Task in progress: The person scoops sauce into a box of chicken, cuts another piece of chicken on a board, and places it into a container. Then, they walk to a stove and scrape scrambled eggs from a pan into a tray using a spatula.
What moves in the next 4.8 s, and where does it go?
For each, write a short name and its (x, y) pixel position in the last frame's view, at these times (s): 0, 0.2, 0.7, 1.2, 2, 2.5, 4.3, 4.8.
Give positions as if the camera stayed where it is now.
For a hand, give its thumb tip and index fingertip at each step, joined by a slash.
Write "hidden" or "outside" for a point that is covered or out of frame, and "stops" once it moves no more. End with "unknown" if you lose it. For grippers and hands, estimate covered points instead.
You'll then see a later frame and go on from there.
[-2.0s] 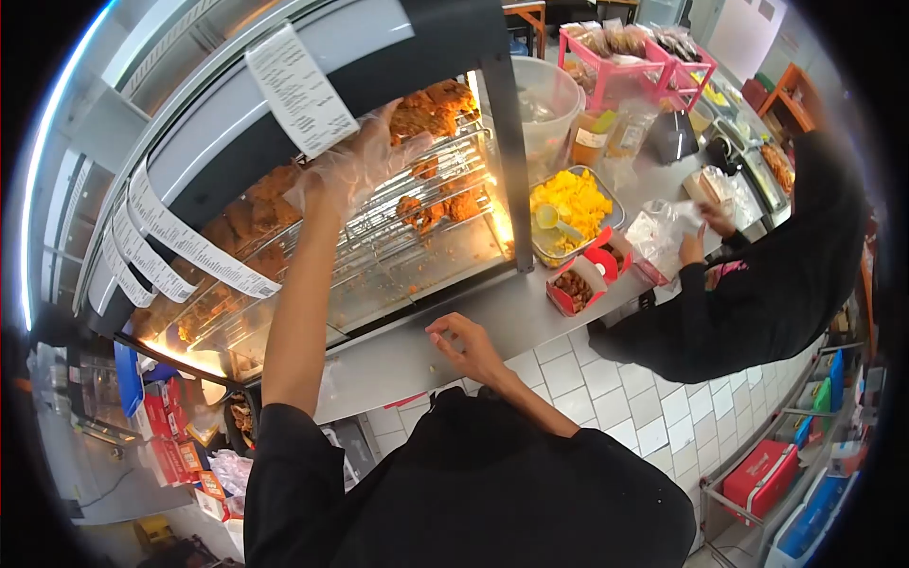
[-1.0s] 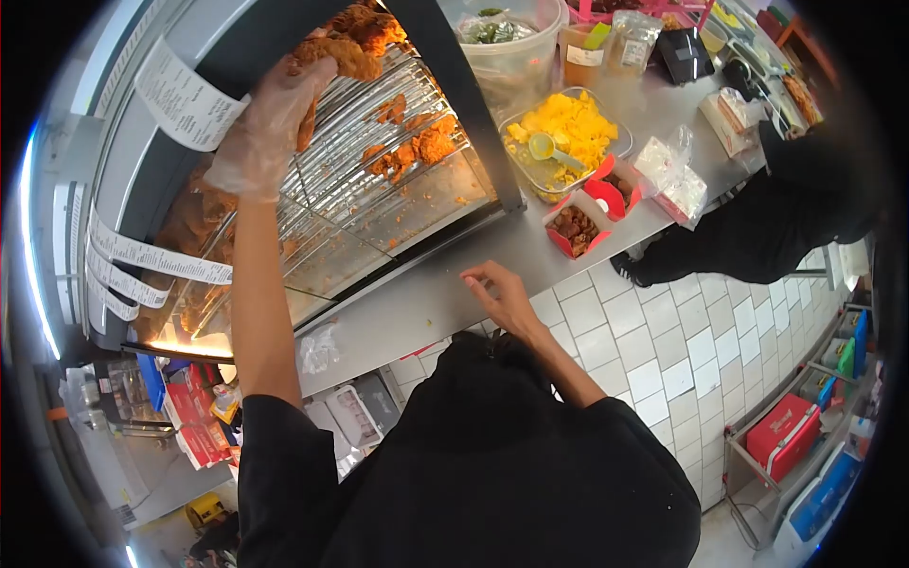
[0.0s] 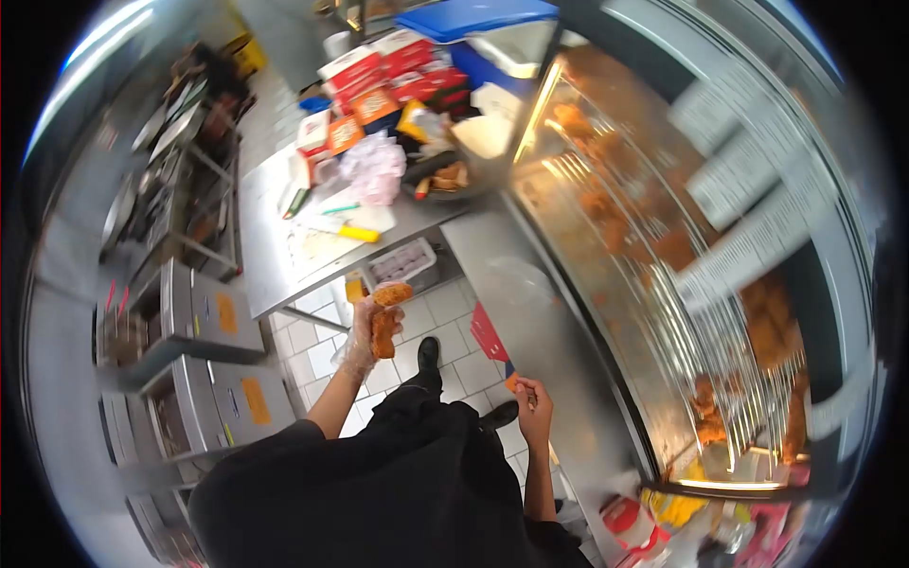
flat breaded chicken cutlet: (391, 294) (326, 278) (330, 216) (316, 233) stops
breaded chicken cutlet: (382, 335) (319, 308) (314, 240) (296, 271) (269, 325) (279, 277) (645, 455) hidden
teal straw: (341, 209) (341, 209) (341, 209) (341, 209) (336, 203) (375, 262) hidden hidden
left hand: (376, 297)/(400, 287) (308, 279)/(330, 270) (324, 217)/(320, 206) (304, 241)/(286, 223) (264, 304)/(261, 299) (267, 253)/(284, 248) (668, 455)/(666, 448) (794, 378)/(796, 367)
right hand: (522, 385)/(519, 381) (457, 332)/(455, 329) (421, 329)/(422, 325) (423, 329)/(426, 326) (353, 208)/(357, 205) (391, 280)/(396, 278) (464, 488)/(466, 486) (488, 501)/(484, 495)

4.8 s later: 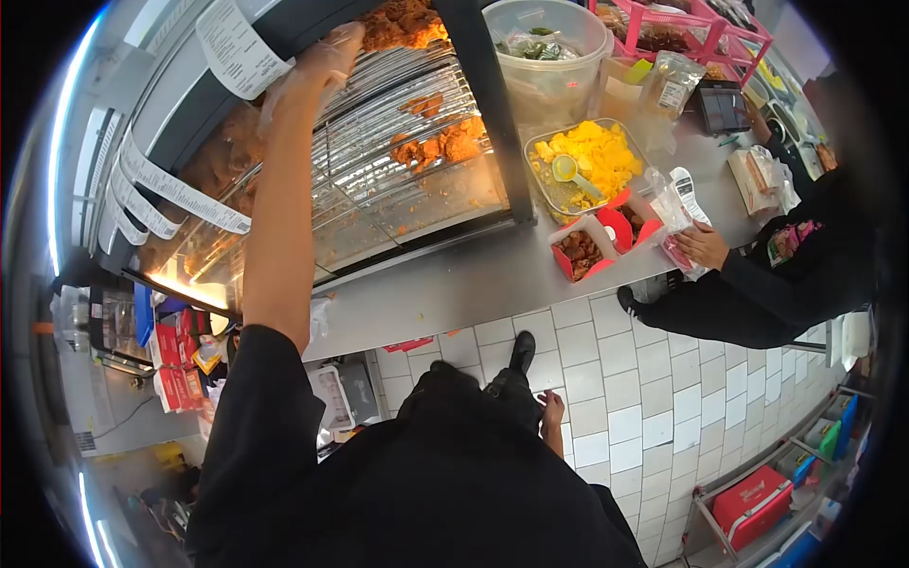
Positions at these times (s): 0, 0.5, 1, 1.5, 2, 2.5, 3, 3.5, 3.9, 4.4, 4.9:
crispy fried chicken piece: hidden hidden hidden (380, 92) (314, 374) (313, 479) (275, 465) (275, 455) (271, 458) (273, 455) (283, 457)
left hand: (359, 49)/(348, 49) (387, 52)/(377, 25) (386, 45)/(377, 26) (387, 77)/(372, 63) (289, 379)/(291, 374) (301, 494)/(303, 485) (265, 469)/(269, 468) (261, 457)/(266, 454) (260, 469)/(264, 469) (268, 457)/(261, 464) (270, 473)/(253, 474)
right hand: (548, 389)/(544, 389) (554, 397)/(547, 401) (569, 387)/(565, 387) (567, 385)/(563, 386) (535, 382)/(538, 381) (308, 431)/(314, 423) (276, 433)/(268, 427) (267, 442)/(272, 437) (277, 428)/(289, 423) (273, 426)/(286, 425) (278, 449)/(292, 446)

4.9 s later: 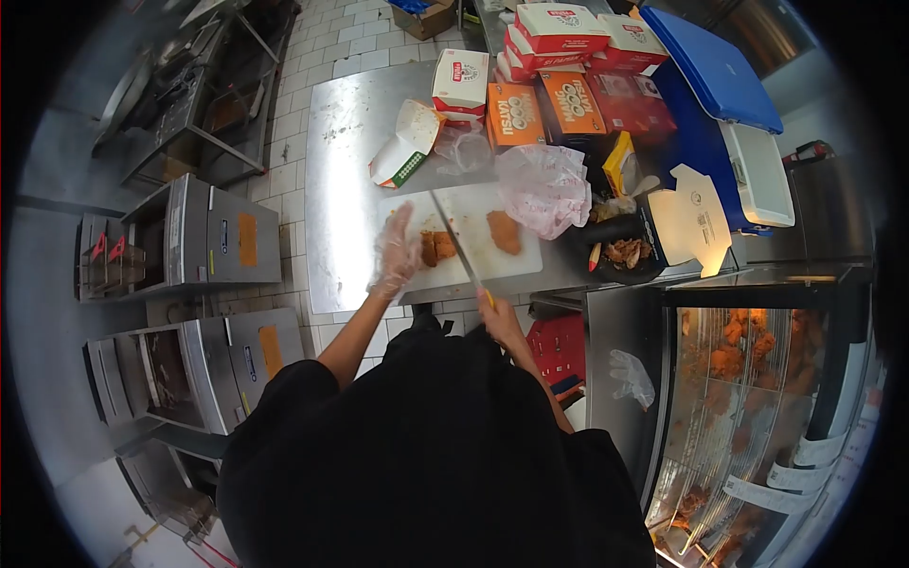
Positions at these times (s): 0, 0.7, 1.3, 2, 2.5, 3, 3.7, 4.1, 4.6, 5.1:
crispy fried chicken piece: (439, 247) (439, 247) (439, 247) (439, 247) (439, 247) (444, 238) (434, 240) (434, 240) (435, 235) (432, 224)
yellow-handled knife: (462, 256) (447, 258) (454, 255) (431, 258) (428, 267) (483, 249) (451, 250) (447, 254) (495, 241) (520, 278)
left hand: (422, 246)/(414, 206) (411, 224)/(432, 207) (415, 230)/(437, 209) (388, 227)/(411, 203) (384, 242)/(403, 217) (457, 238)/(423, 218) (402, 232)/(416, 201) (397, 248)/(418, 215) (463, 242)/(455, 220) (458, 220)/(453, 212)
right hand: (480, 293)/(483, 311) (459, 288)/(465, 305) (467, 276)/(476, 296) (447, 281)/(455, 298) (443, 291)/(453, 307) (501, 289)/(499, 321) (474, 268)/(486, 289) (469, 273)/(484, 287) (515, 281)/(518, 310) (529, 316)/(525, 343)

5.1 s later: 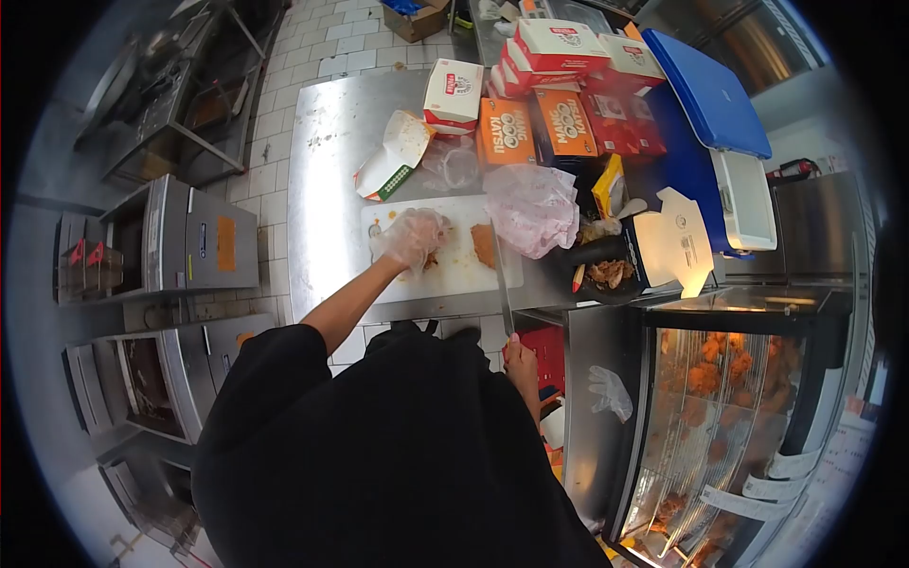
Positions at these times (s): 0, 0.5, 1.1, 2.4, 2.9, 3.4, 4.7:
flat breaded chicken cutlet: (484, 246) (487, 247) (468, 254) (471, 254) (471, 254) (471, 254) (481, 253)
yellow-handled knife: (504, 298) (500, 297) (477, 267) (494, 260) (481, 259) (466, 268) (525, 297)
left hand: (444, 238)/(440, 230) (484, 245)/(485, 228) (456, 245)/(448, 233) (457, 226)/(484, 206) (449, 231)/(476, 206) (434, 237)/(456, 219) (501, 263)/(462, 245)
right hand: (513, 336)/(508, 361) (509, 344)/(501, 367) (490, 313)/(488, 333) (507, 291)/(509, 307) (498, 292)/(499, 312) (478, 296)/(480, 316) (542, 339)/(538, 367)

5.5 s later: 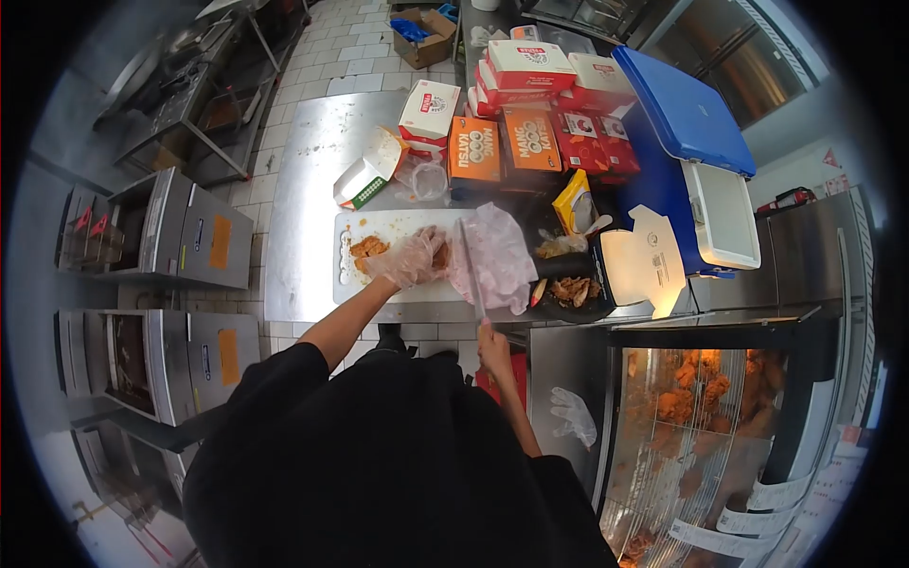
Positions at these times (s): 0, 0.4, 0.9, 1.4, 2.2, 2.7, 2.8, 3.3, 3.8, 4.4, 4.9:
yellow-handled knife: (473, 280) (497, 253) (435, 263) (431, 267) (418, 260) (401, 248) (401, 261) stops
crumpled pink-white wrapper: (494, 258) (498, 240) stops
left hand: (445, 273)/(441, 234) (431, 269)/(438, 231) (403, 226)/(432, 212) (403, 235)/(434, 220) (374, 233)/(382, 208) (305, 295)/(309, 287) (294, 307)/(298, 300) (192, 335)/(212, 332) (211, 231)/(219, 228) (276, 151)/(285, 151) (300, 179)/(324, 189)
right hand: (485, 320)/(480, 347) (497, 294)/(493, 312) (441, 296)/(442, 319) (435, 299)/(437, 324) (430, 294)/(433, 319) (405, 295)/(416, 298) (403, 300)/(415, 295) (322, 304)/(337, 284) (214, 272)/(213, 244) (268, 191)/(272, 188) (223, 205)/(226, 219)

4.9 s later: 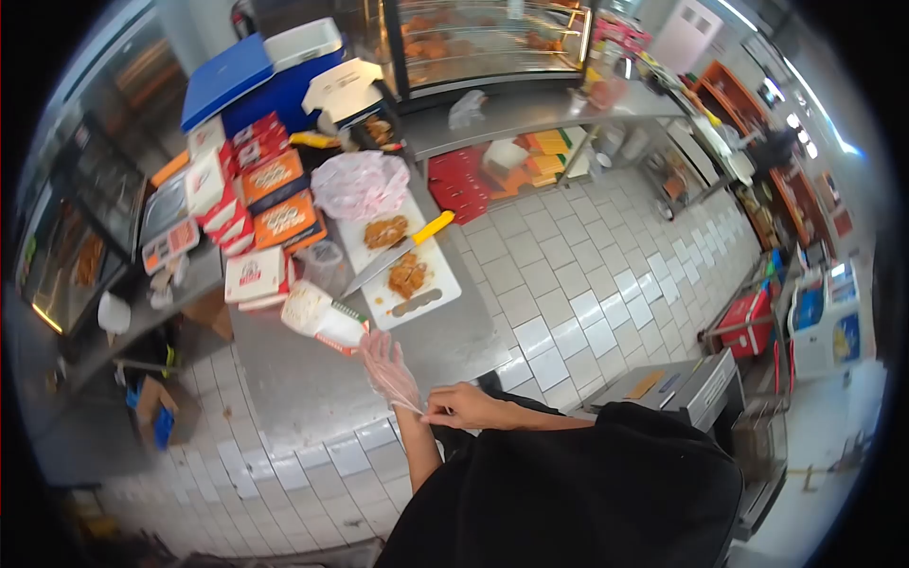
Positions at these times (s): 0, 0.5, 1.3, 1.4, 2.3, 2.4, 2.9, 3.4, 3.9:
left hand: (362, 353)/(362, 335) (554, 259)/(527, 244) (614, 187)/(606, 189) (636, 163)/(629, 166) (680, 224)/(677, 227) (676, 215)/(674, 218) (655, 173)/(652, 175) (632, 166)/(629, 165) (637, 165)/(635, 162)
right hand: (426, 422)/(439, 415) (602, 279)/(599, 280) (655, 247)/(654, 254) (660, 246)/(659, 253) (671, 230)/(670, 234) (669, 229)/(668, 233) (630, 136)/(628, 135) (619, 122)/(618, 120) (605, 99)/(603, 97)

